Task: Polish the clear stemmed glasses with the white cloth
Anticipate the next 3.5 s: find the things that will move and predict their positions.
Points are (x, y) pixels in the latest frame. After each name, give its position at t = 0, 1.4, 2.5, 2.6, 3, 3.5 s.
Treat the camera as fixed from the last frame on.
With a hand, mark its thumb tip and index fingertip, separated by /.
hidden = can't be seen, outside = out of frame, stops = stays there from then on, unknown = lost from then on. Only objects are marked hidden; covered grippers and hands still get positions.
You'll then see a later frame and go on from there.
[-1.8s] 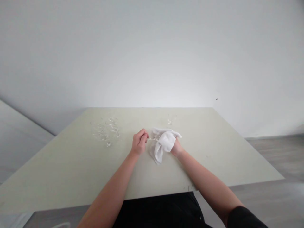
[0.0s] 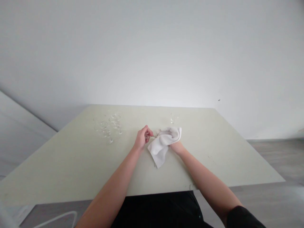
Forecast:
white cloth: hidden (161, 145) (168, 146) (170, 147) (169, 148) (169, 150)
clear stemmed glass: (158, 136) (158, 136) (160, 140) (161, 142) stops
left hand: (149, 128)/(150, 137) (153, 133)/(151, 140) (150, 127)/(148, 139) (151, 128)/(149, 140) (150, 128)/(149, 140) (149, 127)/(148, 139)

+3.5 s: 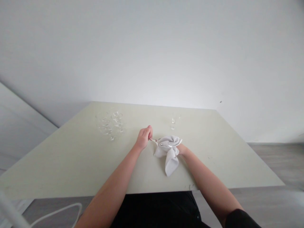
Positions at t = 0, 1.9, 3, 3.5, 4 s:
white cloth: (170, 150) hidden hidden hidden (165, 145)
clear stemmed glass: (161, 142) (158, 132) (160, 133) (161, 132) (147, 126)
left hand: (151, 126)/(150, 138) (162, 136)/(160, 128) (164, 138)/(163, 129) (161, 137)/(164, 129) (142, 125)/(148, 118)

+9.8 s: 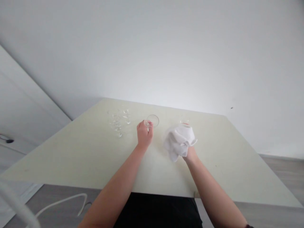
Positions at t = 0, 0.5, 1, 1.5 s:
clear stemmed glass: (151, 122) (161, 137) stops
left hand: (153, 125)/(152, 125) (158, 140)/(157, 139) (158, 133)/(155, 135) (155, 130)/(153, 131)

